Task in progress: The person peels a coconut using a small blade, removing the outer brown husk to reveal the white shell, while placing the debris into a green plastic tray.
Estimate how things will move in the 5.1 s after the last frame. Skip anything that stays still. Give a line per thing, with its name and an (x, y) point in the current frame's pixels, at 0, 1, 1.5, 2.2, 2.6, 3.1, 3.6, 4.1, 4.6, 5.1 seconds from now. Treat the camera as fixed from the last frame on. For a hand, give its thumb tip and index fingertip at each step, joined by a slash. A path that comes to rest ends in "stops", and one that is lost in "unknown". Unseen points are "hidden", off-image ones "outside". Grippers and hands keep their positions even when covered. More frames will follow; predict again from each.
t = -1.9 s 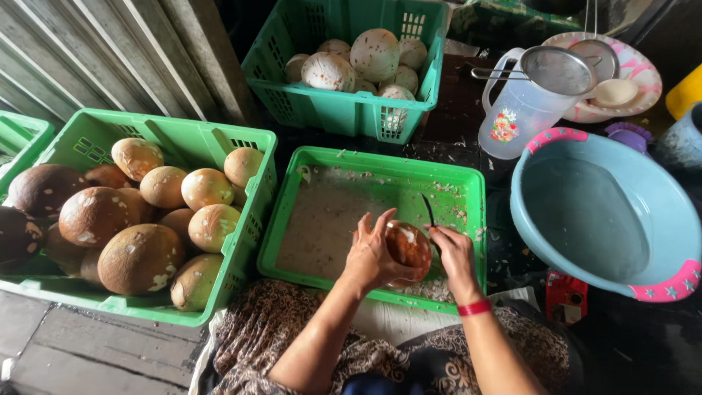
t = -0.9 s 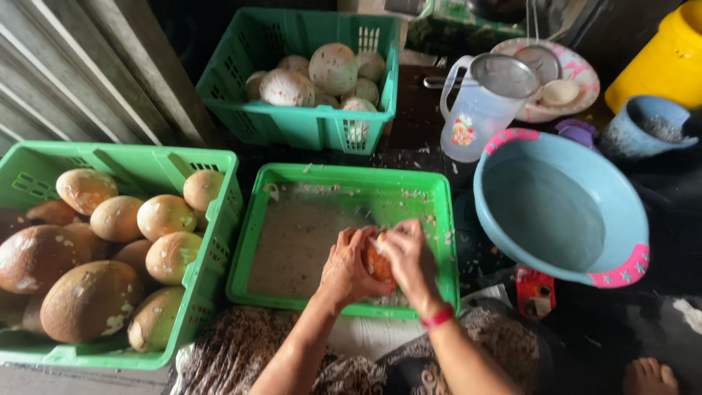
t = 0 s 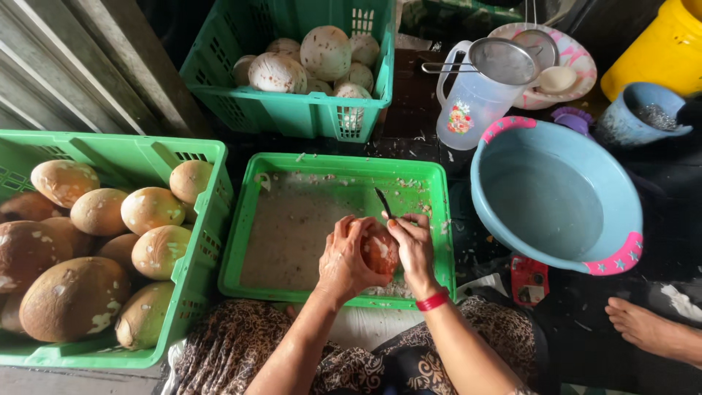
small black peeling blade: (388, 213) (372, 220) (396, 216) (385, 222) (388, 214) (389, 217) (389, 217) (398, 206) (396, 204) (387, 207)
left hand: (389, 286)/(371, 224) (393, 274)/(369, 218) (390, 274)/(384, 217) (400, 278)/(376, 218) (401, 277)/(377, 216) (402, 272)/(378, 215) (402, 274)/(380, 214) (401, 277)/(387, 216) (402, 271)/(383, 213) (405, 272)/(384, 215)
right hand: (393, 222)/(385, 216) (380, 232)/(381, 234) (401, 228)/(383, 234) (385, 233)/(381, 243) (393, 226)/(390, 224) (391, 230)/(387, 230) (391, 226)/(392, 227) (401, 215)/(392, 210) (400, 215)/(394, 215) (393, 220)/(394, 211)

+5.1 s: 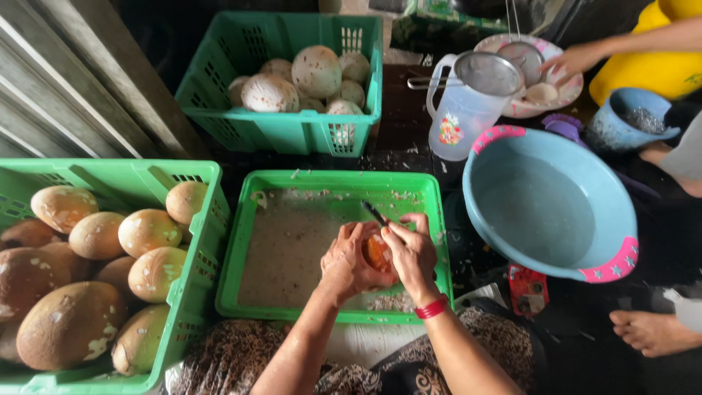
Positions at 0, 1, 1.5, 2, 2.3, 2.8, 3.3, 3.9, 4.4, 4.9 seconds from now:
small black peeling blade: (380, 219) (396, 232) (394, 221) stops
right hand: (385, 232)/(386, 223) (394, 244)/(387, 251) (395, 234)/(392, 224) stops

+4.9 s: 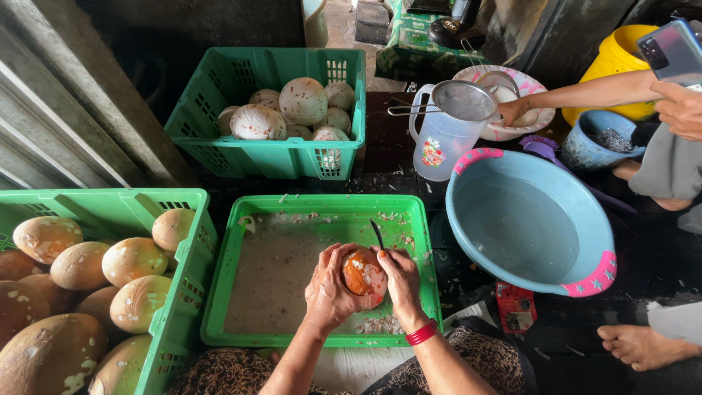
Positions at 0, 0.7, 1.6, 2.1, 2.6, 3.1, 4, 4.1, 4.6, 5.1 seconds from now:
small black peeling blade: (380, 240) (381, 240) (382, 235) (374, 239) (383, 237) (359, 253) (362, 244) (375, 240) (382, 240) (361, 250)
right hand: (380, 253)/(374, 247) (381, 252)/(374, 247) (381, 245)/(374, 238) (376, 246)/(375, 240) (383, 250)/(376, 243) (366, 268)/(366, 273) (368, 256)/(368, 250) (381, 245)/(371, 242) (383, 253)/(377, 245) (368, 264)/(368, 266)

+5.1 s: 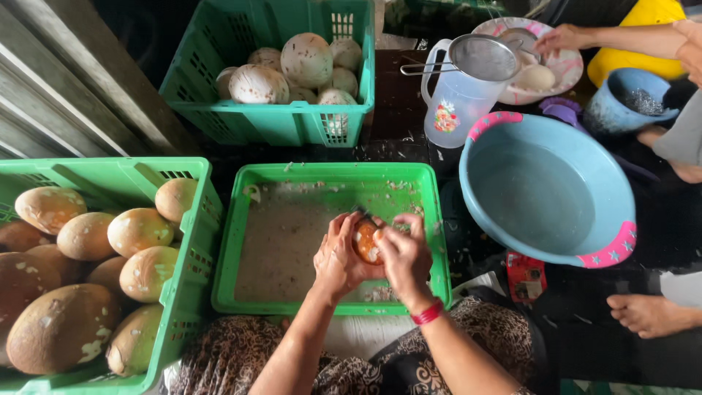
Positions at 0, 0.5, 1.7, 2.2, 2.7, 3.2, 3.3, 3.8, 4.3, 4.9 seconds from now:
small black peeling blade: (371, 221) (389, 210) (382, 214) (361, 235) (388, 211) (381, 214) (381, 214) (368, 224) (374, 229) (385, 214)
left hand: (390, 276)/(363, 216) (399, 274)/(364, 215) (390, 280)/(367, 219) (384, 280)/(366, 221) (389, 282)/(372, 223) (389, 275)/(367, 217) (389, 273)/(366, 219) (383, 268)/(362, 223) (379, 249)/(368, 215) (385, 269)/(370, 219)
right hand: (378, 235)/(377, 236) (389, 218)/(383, 215) (386, 224)/(382, 218) (371, 242)/(371, 240) (390, 219)/(384, 214) (385, 224)/(379, 223) (384, 227)/(384, 225) (374, 237)/(375, 240) (378, 246)/(385, 237) (387, 228)/(387, 224)

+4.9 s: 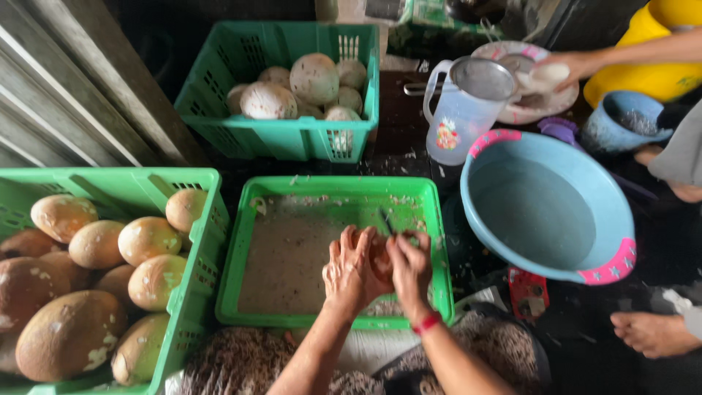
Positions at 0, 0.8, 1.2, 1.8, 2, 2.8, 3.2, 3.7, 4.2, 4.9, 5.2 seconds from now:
small black peeling blade: (389, 228) (370, 249) (382, 241) (361, 245) (391, 222) (377, 239) (390, 232) (393, 225) stops
left hand: (388, 282)/(375, 233) (385, 263)/(370, 224) (391, 274)/(372, 227) (379, 261)/(376, 228) (396, 287)/(376, 230) (383, 279)/(375, 229) (393, 299)/(376, 232) stops
right hand: (391, 242)/(391, 237) (378, 261)/(377, 241) (385, 249)/(385, 242) (370, 255)/(369, 241) (387, 227)/(381, 225) (378, 252)/(380, 247) (391, 240)/(384, 242) (394, 241)/(390, 231) stops

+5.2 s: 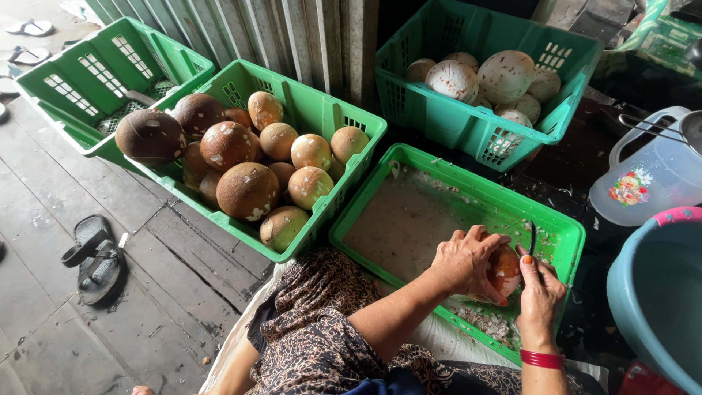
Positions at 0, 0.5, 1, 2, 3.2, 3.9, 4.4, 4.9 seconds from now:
small black peeling blade: (532, 242) (529, 256) (522, 248) (539, 258) (527, 250) (507, 250) (535, 242) (529, 242)
left hand: (502, 309)/(508, 238) (505, 310)/(504, 237) (506, 311)/(502, 242) (513, 307)/(508, 244) (508, 303)/(511, 246) (501, 304)/(501, 253) (500, 306)/(512, 248) (505, 308)/(510, 245)
right hand: (526, 258)/(523, 249) (527, 252)/(521, 256) (520, 262)/(519, 256) (538, 267)/(536, 264) (530, 258)/(518, 254) (505, 264)/(504, 260) (525, 247)/(514, 242) (527, 255)/(520, 248)

